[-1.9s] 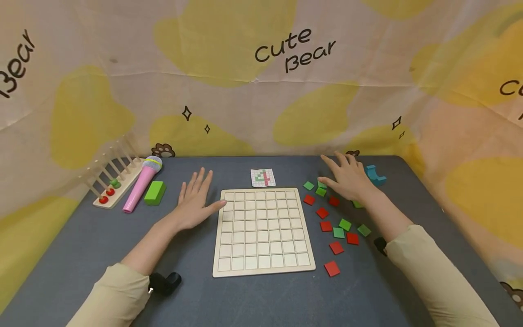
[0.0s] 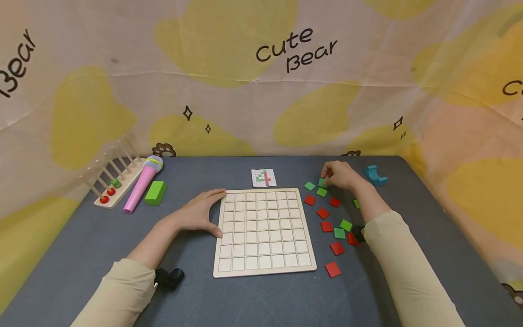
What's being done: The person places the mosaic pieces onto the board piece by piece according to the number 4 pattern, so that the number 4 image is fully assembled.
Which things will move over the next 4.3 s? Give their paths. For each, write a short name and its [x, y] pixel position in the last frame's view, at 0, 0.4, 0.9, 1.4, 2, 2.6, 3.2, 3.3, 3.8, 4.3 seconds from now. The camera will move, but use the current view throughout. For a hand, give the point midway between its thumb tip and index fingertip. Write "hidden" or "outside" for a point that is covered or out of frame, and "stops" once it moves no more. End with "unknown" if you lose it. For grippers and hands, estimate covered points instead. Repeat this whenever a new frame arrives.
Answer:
green square mosaic tile: [323, 183] [311, 174] [283, 179] [273, 192] stops
right hand: [320, 181] [308, 172] [280, 177] [269, 189] [268, 193] [267, 193] [267, 194] [267, 194] [285, 182] [306, 178]

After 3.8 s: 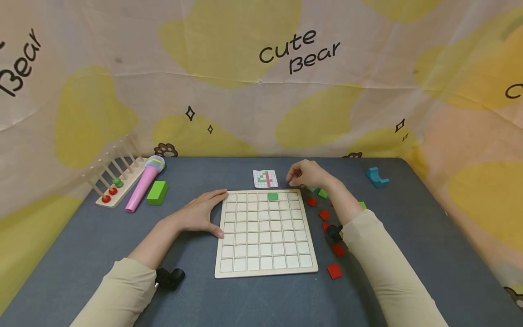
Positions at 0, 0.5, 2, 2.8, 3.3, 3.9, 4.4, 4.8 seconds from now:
green square mosaic tile: [311, 189] [311, 189] [312, 186] [289, 182] [272, 190] [263, 201] [263, 205] [263, 206]
right hand: [286, 183] [308, 179] [308, 186] [284, 180] [266, 187] [260, 198] [259, 202] [260, 203]

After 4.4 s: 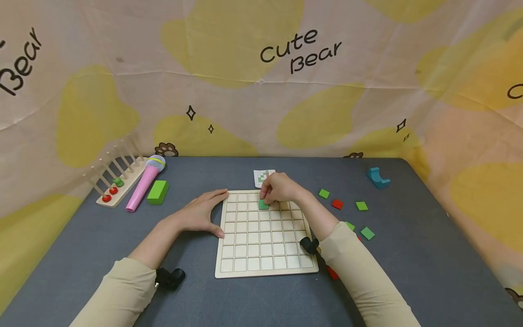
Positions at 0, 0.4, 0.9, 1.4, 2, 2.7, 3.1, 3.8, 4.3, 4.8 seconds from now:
lime green square mosaic tile: [324, 193] [324, 193] [324, 193] [324, 193] [324, 193] [324, 193] [324, 193] [324, 193] [323, 190] [306, 187]
right hand: [260, 202] [260, 203] [260, 203] [264, 193] [302, 183] [322, 189] [323, 192] [321, 194] [320, 189] [304, 186]

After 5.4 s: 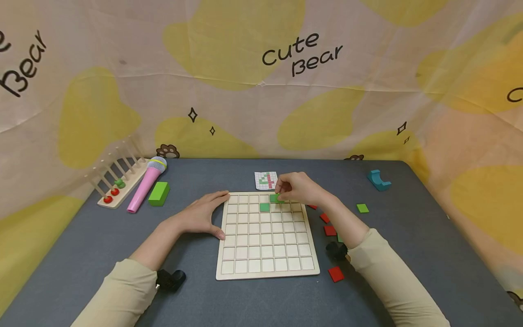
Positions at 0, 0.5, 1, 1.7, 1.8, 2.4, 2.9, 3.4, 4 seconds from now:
lime green square mosaic tile: [277, 197] [259, 203] [254, 210] [254, 217] stops
right hand: [275, 198] [256, 203] [250, 208] [250, 214] [250, 215] [251, 216] [253, 204] [290, 187] [335, 193]

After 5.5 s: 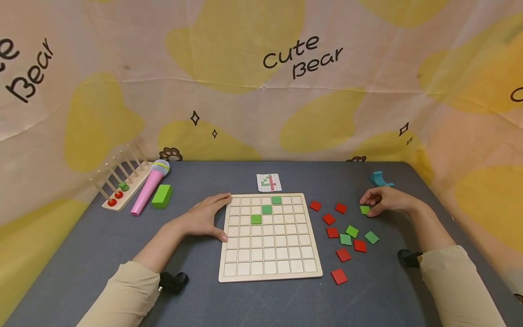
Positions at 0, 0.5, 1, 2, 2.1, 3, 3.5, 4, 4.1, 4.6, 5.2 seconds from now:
lime green square mosaic tile: [365, 210] [367, 208] [361, 200] [292, 202] [285, 204] [246, 213] [244, 225] [245, 229] stops
right hand: [362, 210] [364, 210] [358, 199] [289, 202] [282, 204] [243, 212] [241, 222] [244, 225] [243, 226] [242, 228] [241, 221]

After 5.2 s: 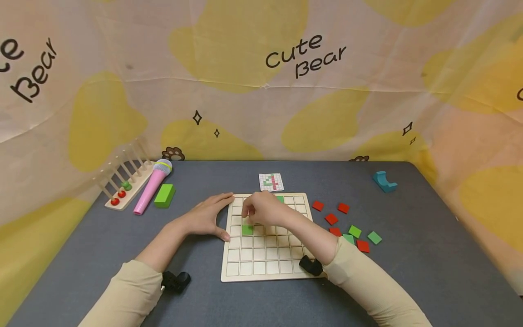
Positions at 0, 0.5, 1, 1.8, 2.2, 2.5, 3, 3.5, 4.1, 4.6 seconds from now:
green square mosaic tile: [349, 239] [349, 239] [349, 239] [349, 239] [347, 238] [346, 235] [345, 232] [344, 231] [341, 227] [303, 211]
right hand: [244, 221] [280, 200] [327, 207] [344, 236] [345, 239] [344, 237] [342, 232] [341, 231] [339, 227] [299, 213]

